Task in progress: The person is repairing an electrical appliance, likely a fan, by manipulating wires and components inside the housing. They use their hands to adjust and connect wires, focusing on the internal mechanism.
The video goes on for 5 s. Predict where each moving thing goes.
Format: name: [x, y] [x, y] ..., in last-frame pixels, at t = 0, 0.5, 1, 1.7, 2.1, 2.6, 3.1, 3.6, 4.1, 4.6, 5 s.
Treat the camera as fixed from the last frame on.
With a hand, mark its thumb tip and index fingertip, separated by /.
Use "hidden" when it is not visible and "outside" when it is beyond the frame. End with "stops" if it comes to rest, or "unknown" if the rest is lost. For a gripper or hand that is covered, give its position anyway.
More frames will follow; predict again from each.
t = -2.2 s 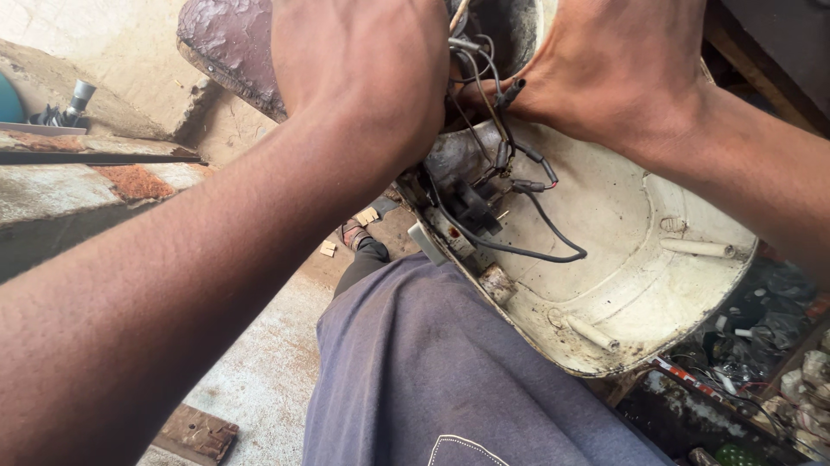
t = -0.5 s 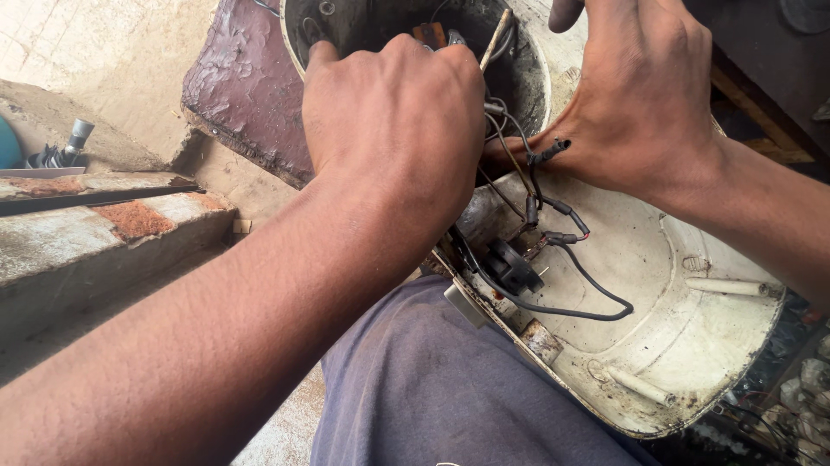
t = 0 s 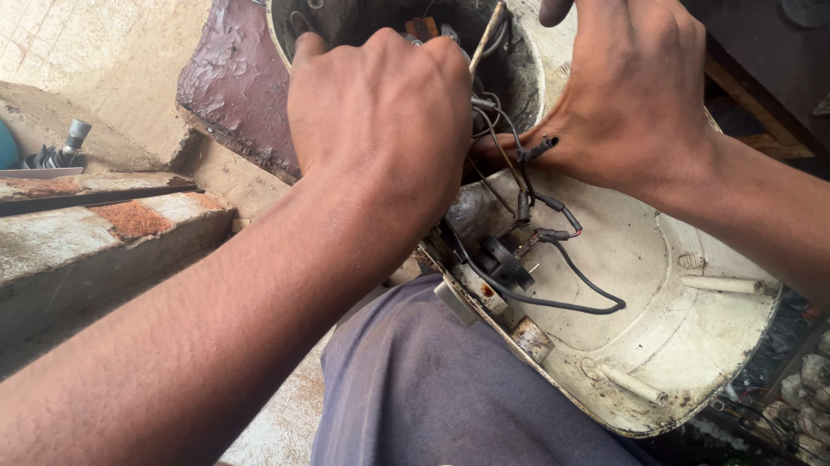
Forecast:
cream plastic appliance housing with motor and wires: [542, 211] [543, 203] [540, 195] [536, 195] [540, 198] [542, 200] [545, 203] [546, 205] [542, 201] [546, 202] [554, 205]
left hand: [422, 101]/[423, 114] [421, 117]/[417, 121] [429, 106]/[417, 119] [445, 127]/[432, 134] [442, 118]/[410, 131] [436, 121]/[408, 134] [442, 119]/[418, 136] [424, 111]/[387, 134] [437, 112]/[404, 130] [440, 114]/[418, 127] [444, 123]/[420, 125]
right hand: [476, 144]/[563, 12] [467, 140]/[570, 8] [468, 131]/[574, 11] [495, 81]/[576, 12] [503, 78]/[577, 21] [497, 93]/[580, 23] [479, 120]/[578, 25] [472, 138]/[575, 20] [471, 137]/[576, 26] [473, 140]/[576, 26] [474, 145]/[577, 16]

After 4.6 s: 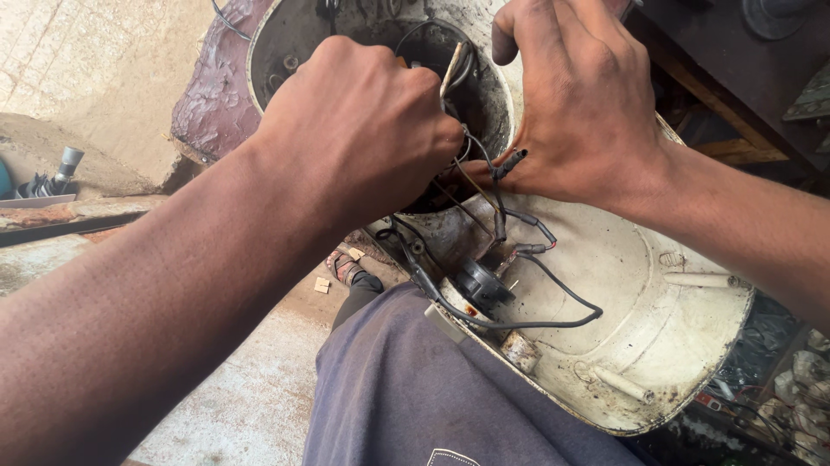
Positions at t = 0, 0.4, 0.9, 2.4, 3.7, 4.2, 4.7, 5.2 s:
left hand: [407, 136]/[387, 149] [411, 144]/[389, 147] [419, 158]/[383, 176] [389, 165]/[374, 164] [408, 162]/[377, 170] [410, 157]/[374, 169] [421, 151]/[365, 162] [429, 161]/[398, 164]
right hand: [439, 159]/[518, 51] [439, 163]/[517, 43] [446, 152]/outside [444, 179]/[513, 53] [455, 151]/[528, 73] [447, 152]/[530, 68] [472, 163]/[521, 76] [482, 162]/[504, 74]

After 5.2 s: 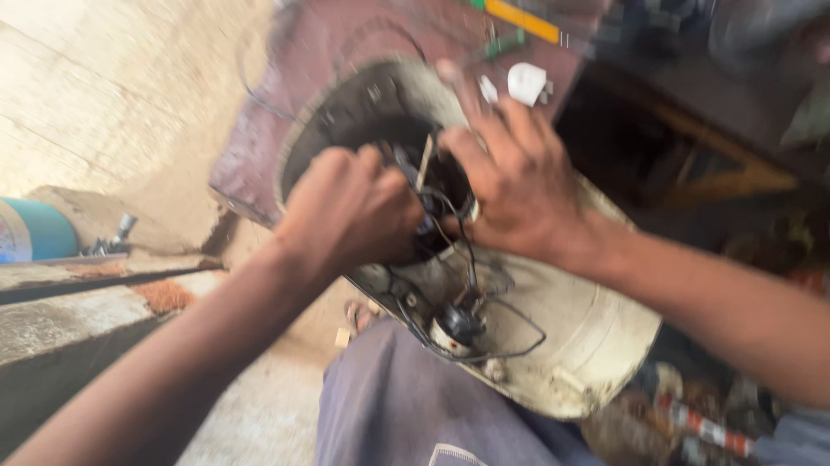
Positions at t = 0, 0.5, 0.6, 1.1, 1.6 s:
cream plastic appliance housing with motor and wires: [469, 246] [480, 257] [482, 265] stops
left hand: [402, 215]/[376, 220] [409, 231]/[401, 225] [408, 240]/[400, 227] [405, 246]/[397, 229] [402, 245]/[395, 229]
right hand: [446, 214]/[452, 147] [463, 237]/[454, 181] [464, 241]/[451, 183] [466, 243]/[445, 189] [464, 241]/[445, 192]

